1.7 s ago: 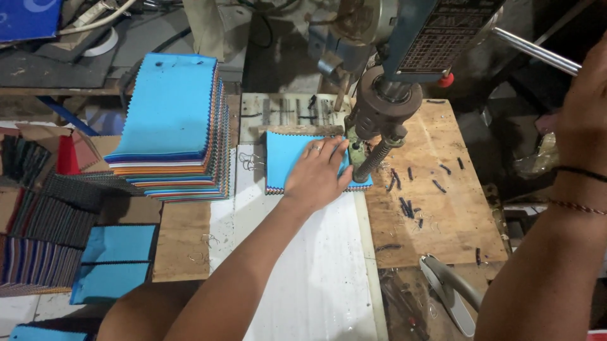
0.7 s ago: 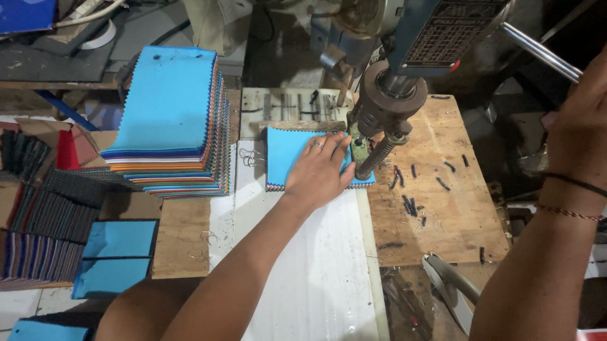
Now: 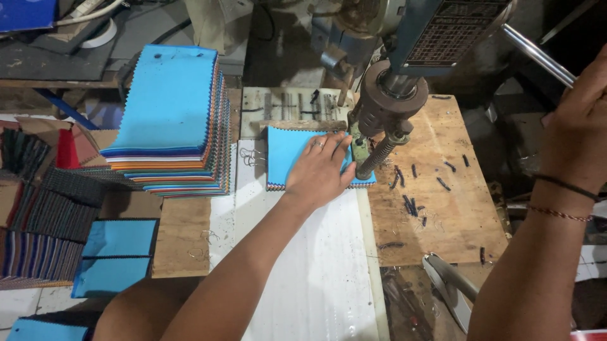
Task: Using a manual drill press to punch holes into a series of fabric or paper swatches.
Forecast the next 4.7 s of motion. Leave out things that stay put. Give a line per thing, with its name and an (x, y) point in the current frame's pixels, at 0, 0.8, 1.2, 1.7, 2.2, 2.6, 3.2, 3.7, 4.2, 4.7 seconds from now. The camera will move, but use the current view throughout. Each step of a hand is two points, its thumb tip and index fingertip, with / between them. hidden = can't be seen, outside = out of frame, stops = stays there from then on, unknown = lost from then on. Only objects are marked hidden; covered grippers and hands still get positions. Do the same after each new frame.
drill press feed lever with red knob: (543, 59) (542, 63) (539, 64) (535, 68) (533, 69) (534, 69) (514, 41) (514, 52) (509, 54) (509, 57)
right hand: (556, 121)/(606, 51) (602, 60)/(565, 109) (599, 63)/(563, 117) (600, 66)/(559, 110) (595, 70)/(551, 117) (596, 77)/(553, 105) (516, 26)/(510, 123) (524, 55)/(530, 114) (522, 60)/(530, 121) (518, 61)/(521, 117)

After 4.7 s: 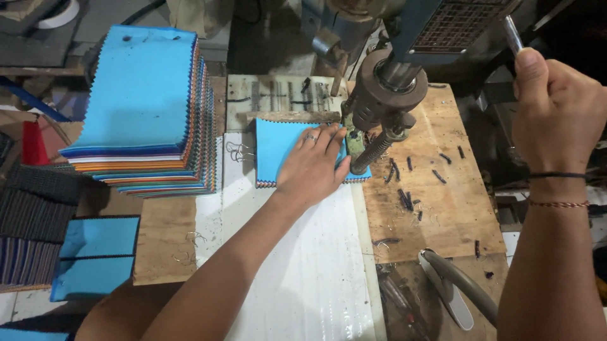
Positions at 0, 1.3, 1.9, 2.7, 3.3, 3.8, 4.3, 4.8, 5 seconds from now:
drill press feed lever with red knob: (516, 42) (510, 45) (509, 47) (507, 47) (507, 49) (508, 58) (507, 61) stops
right hand: (526, 46)/(525, 107) (524, 54)/(506, 103) (522, 57)/(504, 104) (521, 57)/(505, 103) (511, 61)/(506, 107) (495, 64)/(506, 105) (493, 63)/(501, 102) (491, 65)/(498, 100) (487, 64)/(496, 100)

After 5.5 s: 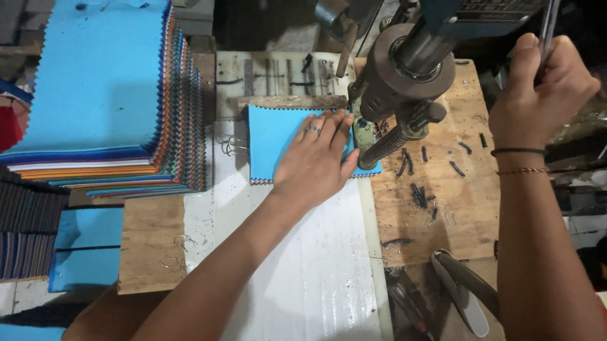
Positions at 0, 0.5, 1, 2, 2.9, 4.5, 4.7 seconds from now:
drill press feed lever with red knob: (547, 34) (543, 34) (540, 28) (530, 30) (526, 32) (517, 33) (517, 30)
left hand: (359, 153)/(347, 116) (358, 152)/(347, 115) (360, 151)/(344, 115) (308, 161)/(291, 115) (309, 161)/(293, 115) (310, 160)/(294, 116) (310, 164)/(298, 122)
right hand: (533, 33)/(533, 84) (533, 31)/(533, 84) (520, 31)/(527, 71) (513, 30)/(524, 69) (517, 30)/(518, 65) (502, 19)/(517, 48) (502, 16)/(515, 46)

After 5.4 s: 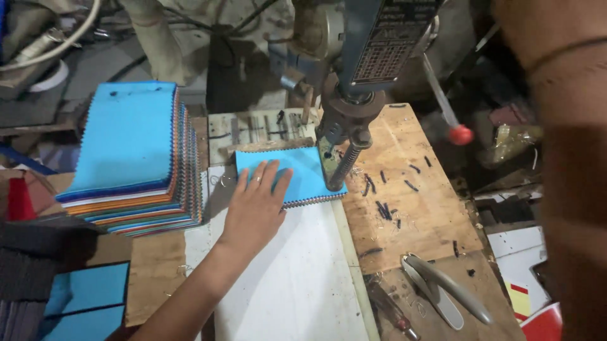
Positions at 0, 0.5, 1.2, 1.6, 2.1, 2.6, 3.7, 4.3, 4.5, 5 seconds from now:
blue and green fabric swatch bundle: (289, 176) (288, 178) (287, 218) (286, 329) (286, 339) (287, 340) (290, 334) (291, 337) (290, 338) outside
screwdriver with dark red handle: (393, 311) (393, 311) (381, 297) (406, 283) (399, 307) (378, 315) (376, 278) (385, 298) (389, 306) (402, 331)
left hand: (282, 212)/(288, 172) (245, 206)/(266, 179) (284, 251)/(279, 241) (317, 308)/(283, 282) (329, 299)/(296, 273) (323, 284)/(312, 280) (324, 286)/(315, 259) (325, 285)/(309, 255) (319, 285)/(303, 253) outside/(233, 333)

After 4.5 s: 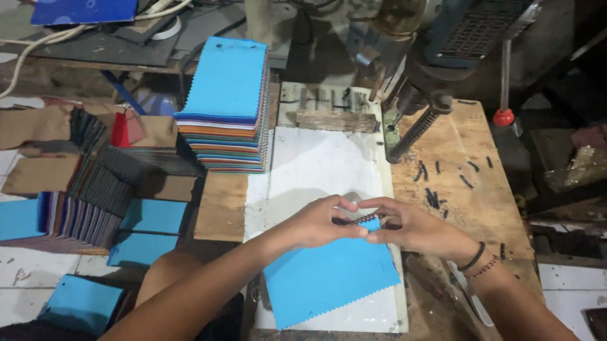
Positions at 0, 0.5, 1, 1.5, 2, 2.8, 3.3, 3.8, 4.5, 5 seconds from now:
blue and green fabric swatch bundle: (330, 273) (339, 285) (342, 212) (345, 242) (342, 240) (341, 240) (341, 243) (340, 239) stops
screwdriver with dark red handle: (430, 274) (440, 289) stops
left hand: (365, 233)/(351, 211) (301, 289)/(282, 259) (290, 241)/(289, 216) (299, 297)/(289, 269) (290, 290)/(291, 261) (310, 220)/(268, 234) (302, 228)/(279, 227) (294, 224)/(275, 209) (282, 241)/(273, 208) (287, 281)/(288, 252)
right hand: (360, 238)/(352, 204) (379, 250)/(363, 230) (396, 237)/(398, 213) (431, 262)/(408, 241) (395, 278)/(394, 253) (391, 275)/(392, 247) (389, 274)/(392, 248) (387, 270)/(391, 250) (395, 265)/(395, 233) (379, 220)/(400, 234)

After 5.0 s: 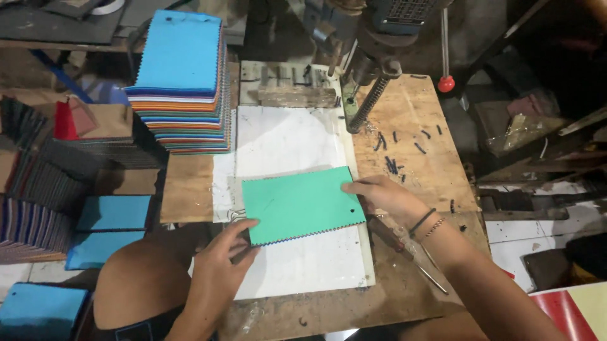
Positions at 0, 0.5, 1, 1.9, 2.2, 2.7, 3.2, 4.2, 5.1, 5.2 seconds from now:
blue and green fabric swatch bundle: (303, 206) (303, 201) (326, 140) (309, 123) stops
left hand: (258, 251)/(256, 224) (262, 245)/(258, 218) (278, 172)/(281, 144) (271, 147)/(268, 122) (271, 146)/(268, 121) (269, 148)/(267, 121) (270, 149)/(269, 120) (283, 112)/(261, 101) (296, 97)/(252, 95) (297, 98)/(253, 97)
right hand: (341, 185)/(361, 197) (346, 183)/(347, 179) (367, 135)/(369, 133) (357, 121)/(358, 121) (356, 122)/(357, 121) (356, 115)/(355, 112) (358, 111)/(361, 104) (355, 111)/(356, 104) stops

